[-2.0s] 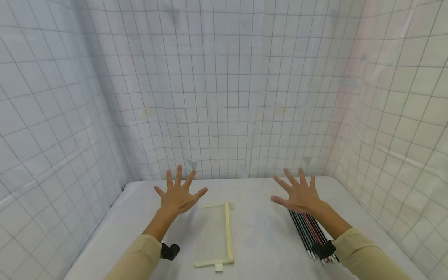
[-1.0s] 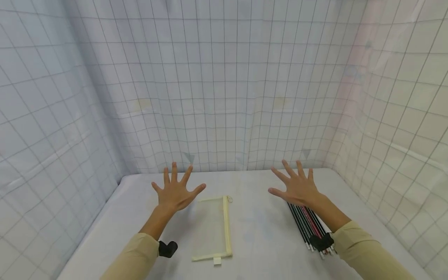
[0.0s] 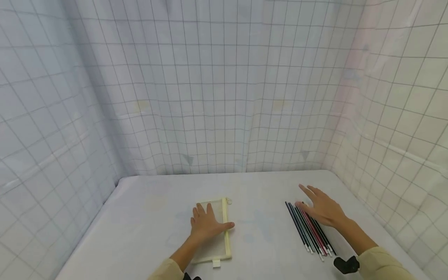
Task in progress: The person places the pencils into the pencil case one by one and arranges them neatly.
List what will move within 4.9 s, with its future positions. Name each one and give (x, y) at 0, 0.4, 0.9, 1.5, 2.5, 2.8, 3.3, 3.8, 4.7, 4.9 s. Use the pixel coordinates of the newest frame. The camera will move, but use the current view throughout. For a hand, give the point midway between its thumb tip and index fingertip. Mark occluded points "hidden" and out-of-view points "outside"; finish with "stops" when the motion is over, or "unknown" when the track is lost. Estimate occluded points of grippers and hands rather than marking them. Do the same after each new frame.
plain black pencil: (320, 229) (320, 229) (321, 229) (326, 230) (306, 217) (291, 215) (269, 217) (246, 221) (226, 227) (224, 228)
right hand: (292, 194) (305, 208) (306, 215) (309, 213) (289, 199) (277, 198) (256, 201) (235, 204) (216, 211) (214, 210)

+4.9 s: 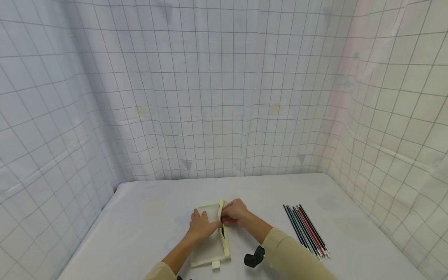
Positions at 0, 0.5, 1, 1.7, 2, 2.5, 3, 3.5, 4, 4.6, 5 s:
right hand: (213, 213) (211, 215) (210, 217) (218, 212) (223, 210) (237, 207) (250, 206) (262, 205) (274, 205) (290, 206) (300, 212)

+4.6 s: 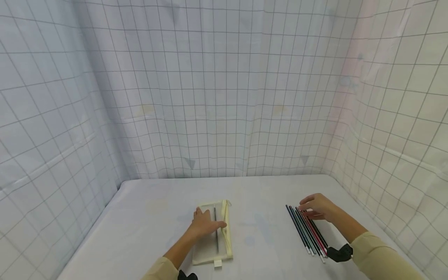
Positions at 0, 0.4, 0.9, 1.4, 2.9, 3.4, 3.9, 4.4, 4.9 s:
dark pencil with white eraser: (316, 229) (316, 229) (316, 229) (320, 229) (286, 218) (267, 222) (248, 225) (235, 227) (220, 227)
right hand: (293, 206) (302, 213) (304, 217) (305, 217) (273, 206) (254, 211) (236, 213) (222, 215) (214, 215)

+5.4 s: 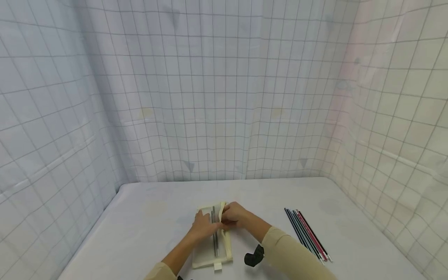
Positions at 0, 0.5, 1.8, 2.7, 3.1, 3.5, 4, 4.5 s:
right hand: (211, 219) (221, 215) (256, 208) (275, 205) (285, 205) (296, 213) (300, 220) (301, 217)

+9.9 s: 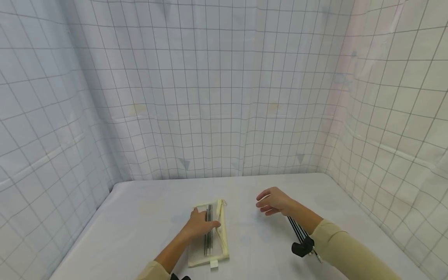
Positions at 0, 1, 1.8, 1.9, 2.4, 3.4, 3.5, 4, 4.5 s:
red pencil with white eraser: (309, 230) (309, 230) (309, 230) (309, 230) (310, 231) (310, 221) (307, 219) (284, 214) (265, 216)
right hand: (250, 202) (265, 202) (286, 205) (289, 206) (296, 214) (294, 209) (291, 205) (270, 201) (252, 204)

